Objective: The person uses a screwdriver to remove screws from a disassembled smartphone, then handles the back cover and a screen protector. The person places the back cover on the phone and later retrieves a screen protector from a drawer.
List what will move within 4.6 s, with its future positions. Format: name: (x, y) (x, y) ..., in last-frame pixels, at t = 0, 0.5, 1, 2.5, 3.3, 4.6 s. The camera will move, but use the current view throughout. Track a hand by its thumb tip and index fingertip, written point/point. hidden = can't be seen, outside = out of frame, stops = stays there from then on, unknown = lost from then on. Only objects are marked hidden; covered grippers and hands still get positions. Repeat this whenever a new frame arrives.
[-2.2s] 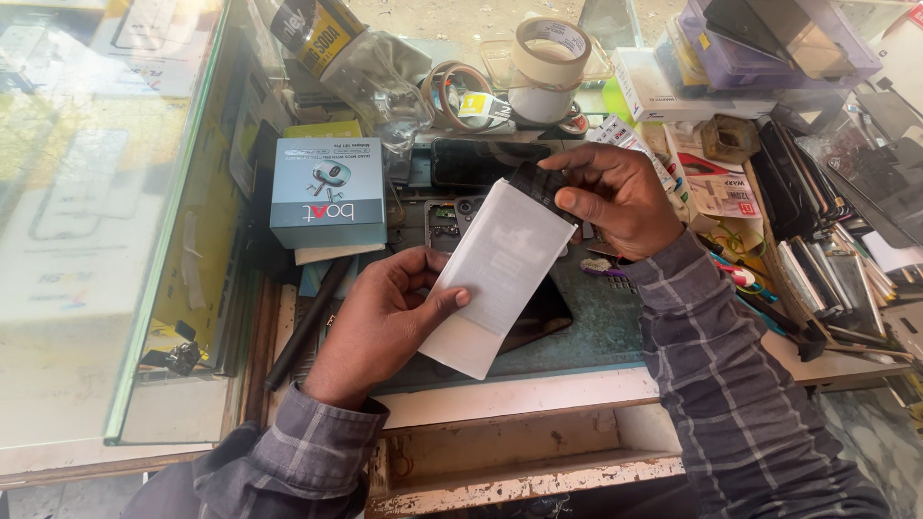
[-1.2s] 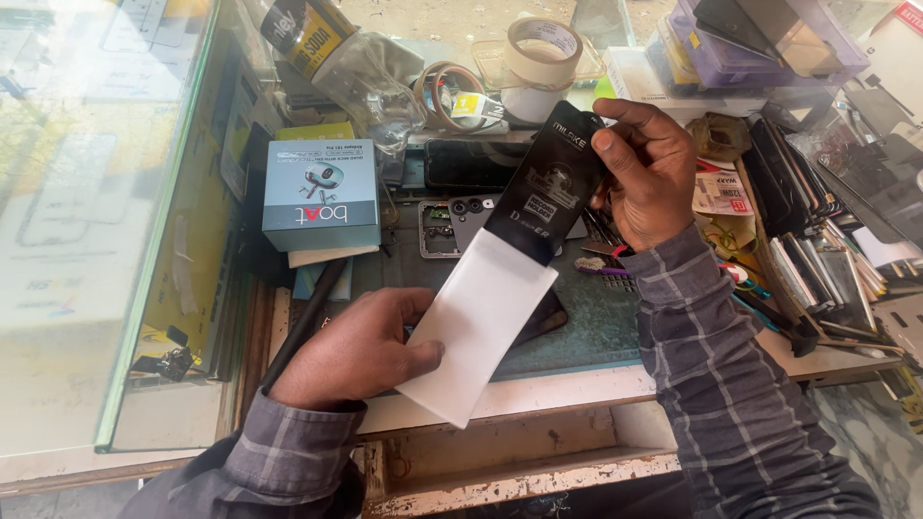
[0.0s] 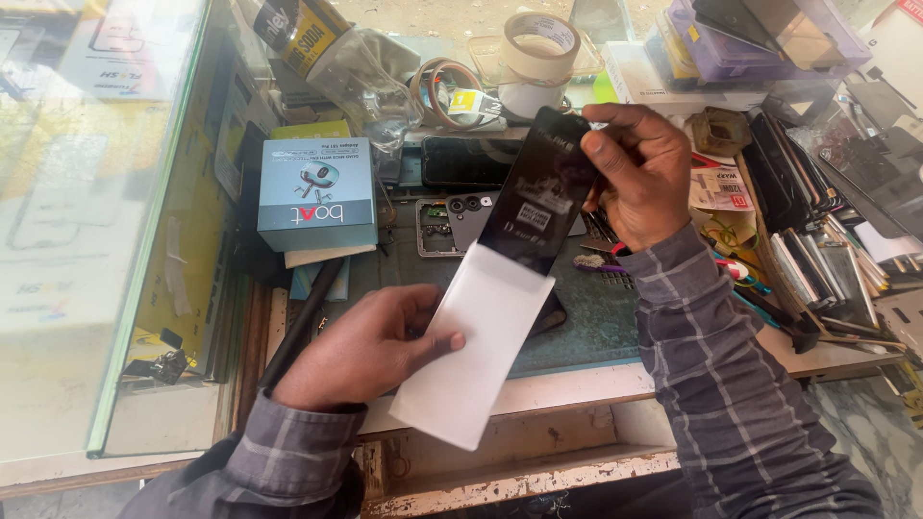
black screen protector: (537, 195) (516, 212) (517, 198) (511, 166) (513, 155) (483, 234)
white paper sleeve: (472, 346) (469, 348) (455, 327) (429, 317) (426, 319) (442, 335)
left hand: (465, 341)/(463, 322) (469, 330)/(474, 313) (433, 293)/(462, 280) (419, 302)/(345, 178) (432, 282)/(421, 294) (448, 286)/(453, 282)
right hand: (589, 139)/(583, 115) (566, 162)/(560, 131) (582, 141)/(581, 109) (578, 130)/(583, 97) (584, 132)/(588, 87) (526, 199)/(508, 180)

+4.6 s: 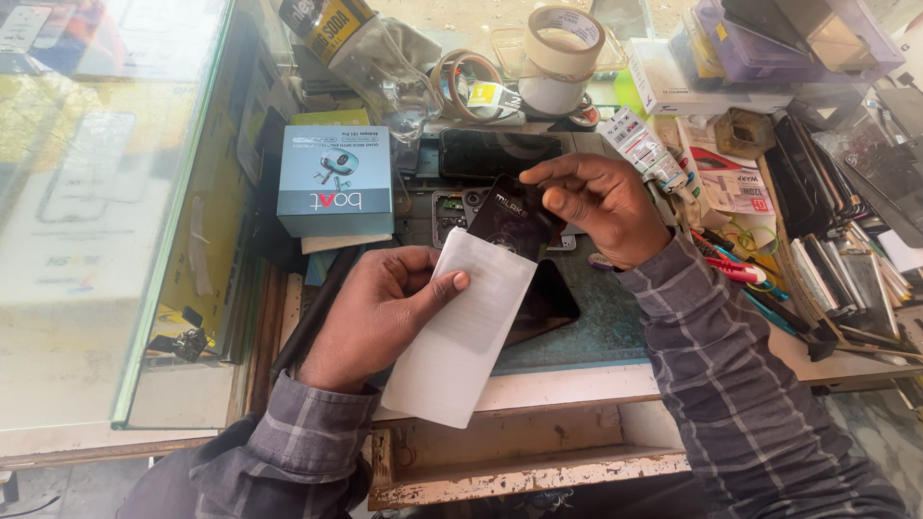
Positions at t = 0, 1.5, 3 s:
black screen protector: (502, 231) (534, 263) hidden
white paper sleeve: (459, 329) (500, 359) (502, 361)
left hand: (467, 280)/(471, 277) (498, 308)/(508, 306) (507, 309)/(514, 301)
right hand: (547, 197)/(529, 177) (569, 225)/(540, 215) (545, 290)/(532, 281)

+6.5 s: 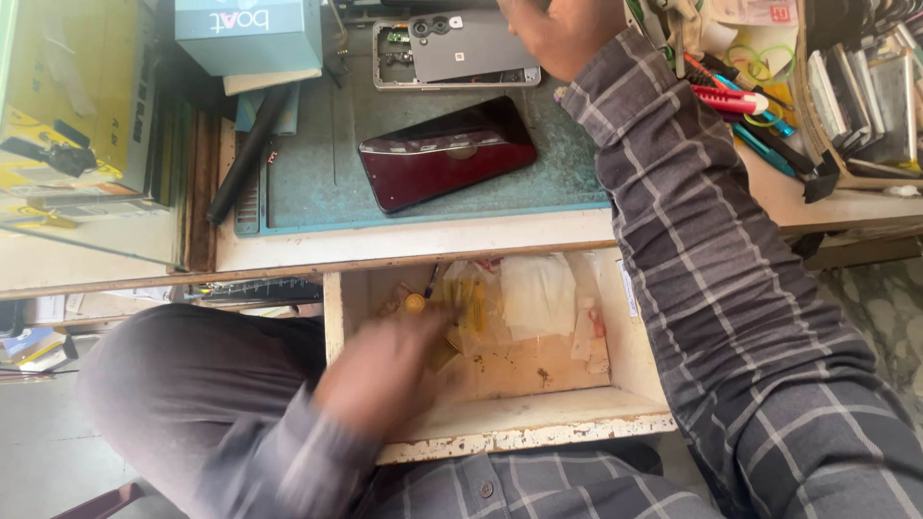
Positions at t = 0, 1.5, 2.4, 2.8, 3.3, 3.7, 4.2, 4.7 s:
dark red smartphone: (447, 154) (447, 154) (432, 145) (434, 122) (410, 113) (405, 114) (400, 108) (390, 99)
left hand: (456, 368)/(444, 324) (368, 78)/(362, 49) (415, 145)/(385, 98) (401, 133)/(379, 97) (361, 113)/(381, 78) (377, 118)/(372, 64) (376, 118)/(363, 60) (363, 102)/(345, 34)

